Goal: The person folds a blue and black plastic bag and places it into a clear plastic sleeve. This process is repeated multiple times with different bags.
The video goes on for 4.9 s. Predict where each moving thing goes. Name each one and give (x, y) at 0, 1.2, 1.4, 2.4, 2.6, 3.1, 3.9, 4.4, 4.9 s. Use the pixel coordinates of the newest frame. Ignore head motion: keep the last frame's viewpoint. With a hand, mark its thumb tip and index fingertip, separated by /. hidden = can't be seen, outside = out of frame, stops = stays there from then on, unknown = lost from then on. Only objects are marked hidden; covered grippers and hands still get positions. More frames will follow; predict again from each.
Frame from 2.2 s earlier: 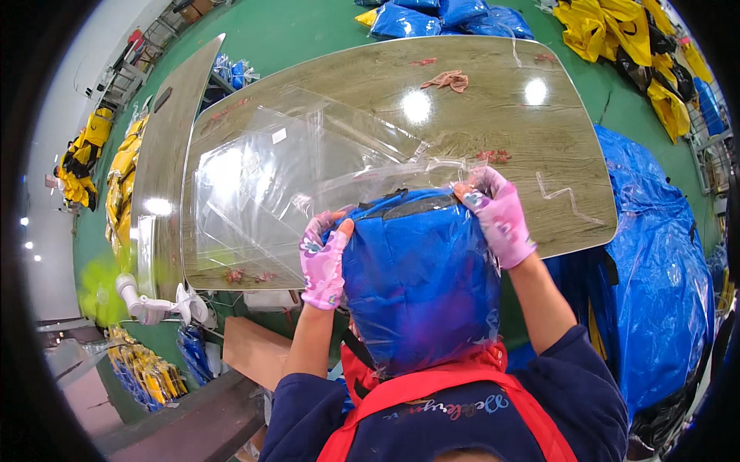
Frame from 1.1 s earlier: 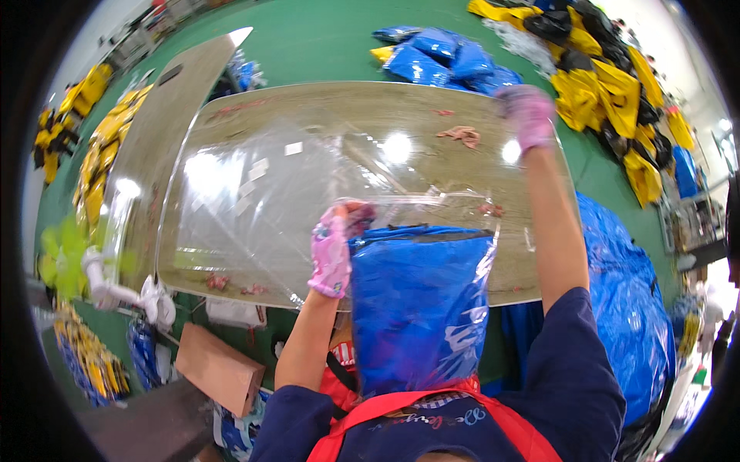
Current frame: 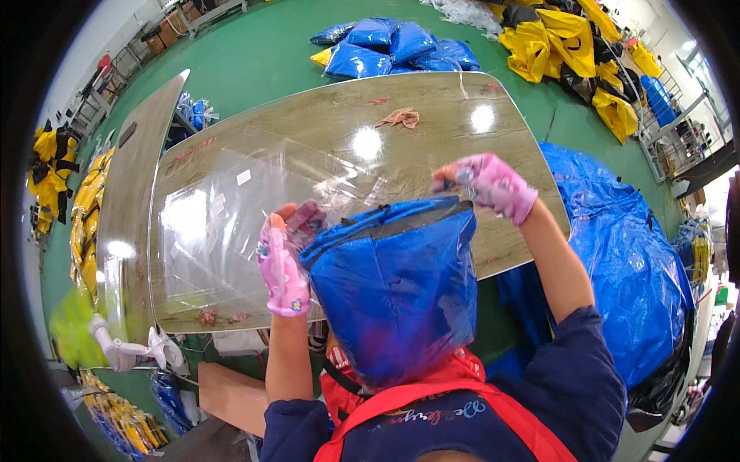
folded blue bag in clear sleeve: (395, 289) (373, 273) (377, 285) outside (379, 51) stops
blue and black plastic bag: (619, 254) (619, 254) (619, 254) (619, 254) (685, 288) (555, 244) (388, 221) (350, 209) (384, 252)
left hand: (272, 217)/(292, 207) (254, 269)/(251, 250) (426, 275)/(397, 235) (335, 80)/(337, 74) (401, 199)/(396, 186) (390, 73)/(436, 121) (197, 220)/(192, 226) (340, 208)/(327, 175) (370, 256)/(352, 217)
right hand: (453, 165)/(442, 167) (493, 265)/(488, 265) (499, 274)/(492, 280) (542, 254)/(560, 232) (590, 235)/(586, 235) (367, 427)/(340, 429) (490, 149)/(498, 129) (487, 124)/(469, 98) (464, 294)/(448, 271)

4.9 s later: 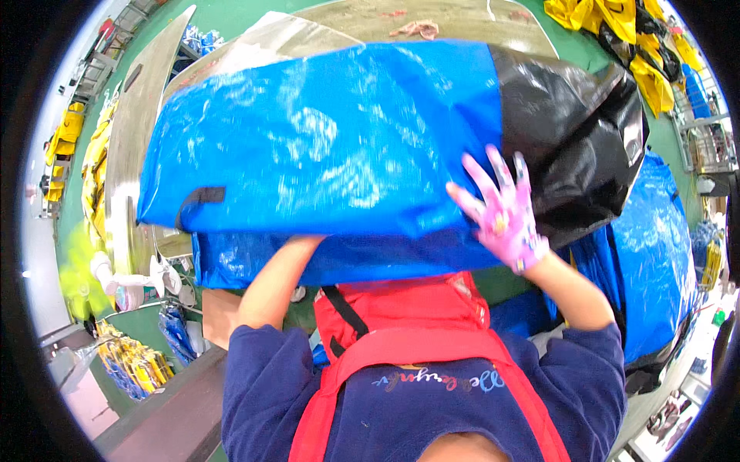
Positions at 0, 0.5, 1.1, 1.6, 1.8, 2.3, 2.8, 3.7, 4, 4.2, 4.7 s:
blue and black plastic bag: (387, 156) (422, 163) (467, 167) (474, 179) (508, 145) (356, 154) (334, 161) (515, 116) (584, 64) (539, 84) (310, 168)
left hand: (376, 167)/(359, 124) (377, 258)/(374, 197) (344, 195)/(337, 155) (429, 156)/(442, 121) (500, 177)/(523, 162) (236, 231)/(252, 212) (173, 218)/(179, 228) (454, 166)/(452, 125) (499, 161)/(493, 116) (499, 160)/(496, 116) (410, 235)/(417, 214)
right hand: (476, 218)/(460, 187) (438, 270)/(439, 236) (569, 141)/(586, 126) (525, 260)/(518, 246) (549, 199)/(549, 191) (513, 122)/(529, 126) (519, 115)/(534, 119) (567, 130)/(574, 136) (611, 137)/(626, 145) (596, 167)/(591, 164) (417, 192)/(397, 170)

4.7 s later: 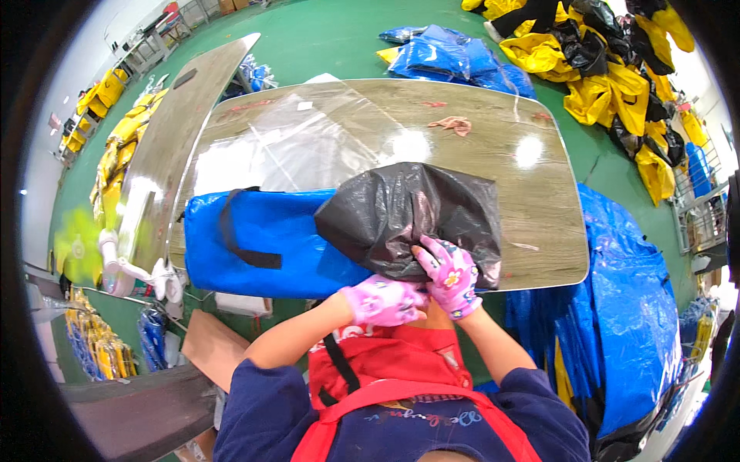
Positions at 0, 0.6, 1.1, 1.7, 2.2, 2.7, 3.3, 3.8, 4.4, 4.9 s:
blue and black plastic bag: (353, 237) (338, 238) (321, 248) (408, 228) (402, 306) (430, 289) (454, 296) (480, 292) (471, 311) (377, 331)
clear plastic sleeve: (318, 139) (318, 139) (318, 139) (318, 139) (318, 139) (318, 139) (318, 139) (362, 199) (359, 216) (339, 202)
left hand: (416, 307)/(424, 291) (232, 236)/(207, 228) (173, 253)/(188, 240) (470, 227)/(460, 196) (416, 232)/(424, 221) (374, 293)/(371, 296) (418, 157)/(420, 138) (384, 237)/(392, 217) (382, 246)/(390, 227) (373, 275)/(378, 240)
right hand: (427, 271)/(413, 250) (346, 236)/(356, 204) (326, 246)/(321, 219) (384, 330)/(378, 309) (481, 303)/(485, 286) (469, 341)/(470, 322) (487, 344)/(483, 335) (510, 342)/(504, 328) (515, 351)/(512, 337) (452, 314)/(451, 312)

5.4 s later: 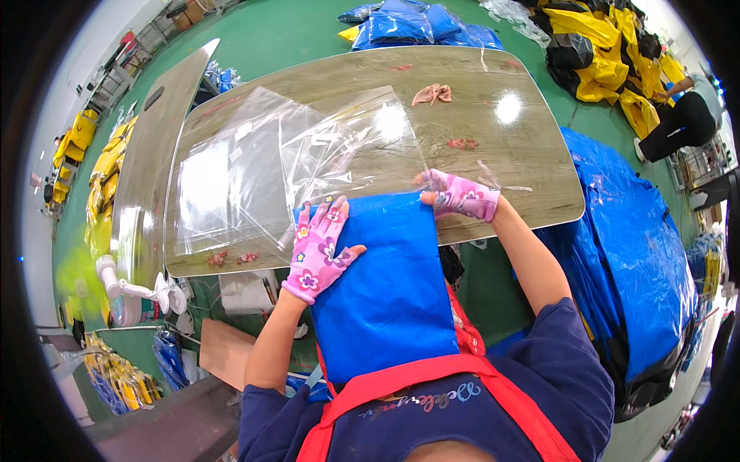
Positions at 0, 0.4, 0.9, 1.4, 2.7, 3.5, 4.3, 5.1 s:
blue and black plastic bag: (382, 286) (379, 285) (375, 283) (381, 286) (395, 284) (388, 286) (395, 279) (403, 243)
clear plastic sleeve: (353, 150) (346, 150) (350, 152) (359, 171) (383, 208) (382, 230) (391, 260) (393, 227)
left hand: (364, 246)/(347, 203) (353, 250)/(336, 212) (355, 249)/(339, 218) (339, 278)/(324, 256) (364, 314)/(353, 296) (340, 289)/(339, 274) (364, 365)/(353, 323) (366, 329)/(361, 303)
right hand: (419, 191)/(416, 188) (402, 200)/(406, 206) (426, 211)/(429, 215) (424, 288)/(423, 253) (439, 296)/(439, 284) (440, 265)/(436, 253) (449, 348)/(454, 291) (481, 331)/(475, 260)

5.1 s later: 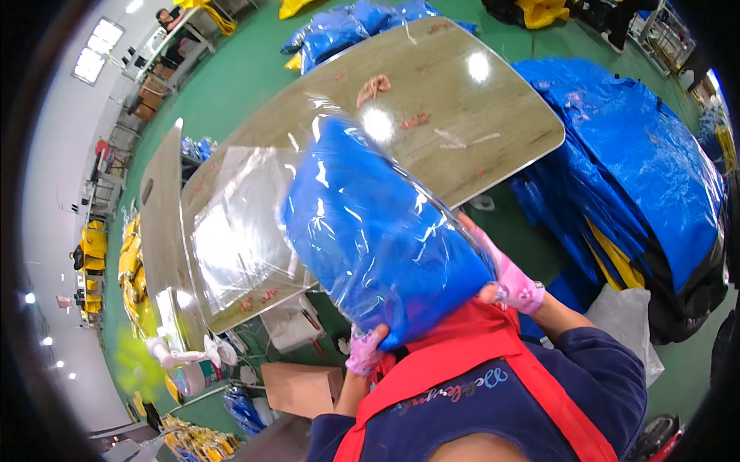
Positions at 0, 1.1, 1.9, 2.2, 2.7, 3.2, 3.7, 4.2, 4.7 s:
blue and black plastic bag: (382, 237) (326, 91) (360, 136) (356, 175) (419, 260) (425, 261) (418, 251) (395, 240) (406, 250)
clear plastic sleeve: (376, 225) (326, 91) (360, 136) (350, 154) (415, 252) (421, 255) (414, 244) (393, 234) (406, 250)
left hand: (384, 326)/(376, 304) (446, 238)/(446, 215) (218, 173)/(237, 148) (89, 239)/(142, 209) (310, 191)/(326, 196) (312, 195)/(321, 191) (289, 195)/(304, 193) (252, 204)/(264, 194) (257, 251)/(264, 243)
right hand: (469, 296)/(452, 227) (463, 43)/(472, 32) (439, 5)/(417, 9) outside (348, 218)/(344, 189) (312, 190)/(315, 186) (431, 8)/(428, 11) (389, 110)/(378, 117) (442, 164)/(430, 153)

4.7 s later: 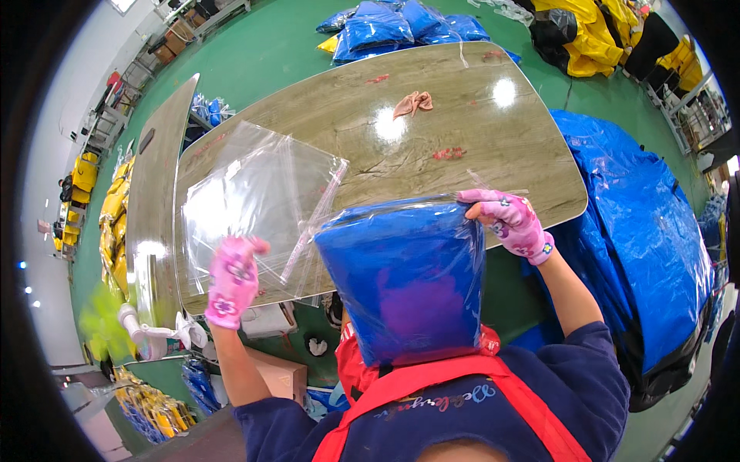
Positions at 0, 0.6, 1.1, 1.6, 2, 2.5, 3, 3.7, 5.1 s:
blue and black plastic bag: (407, 277) (410, 296) outside (401, 21) stops
clear plastic sleeve: (407, 277) (410, 296) outside (401, 21) stops
blue and black plastic bag: (642, 231) (642, 231) (669, 270) (702, 310) (600, 300) (391, 215) (380, 170) (334, 237) (435, 227)
left hand: (260, 256)/(269, 250) (388, 277)/(375, 227) (270, 79)/(292, 71) (452, 103)/(483, 140) (362, 134)/(364, 129) (173, 206)/(165, 206) (414, 200)/(413, 162) (410, 188)/(396, 163) (396, 236)/(396, 192)
right hand: (477, 219)/(474, 210) (465, 276)/(460, 226) (603, 213)/(605, 216) (518, 354)/(505, 345) (344, 414)/(326, 411) (470, 214)/(481, 184) (493, 47)/(502, 32) (484, 237)/(491, 155) (473, 218)/(478, 175)

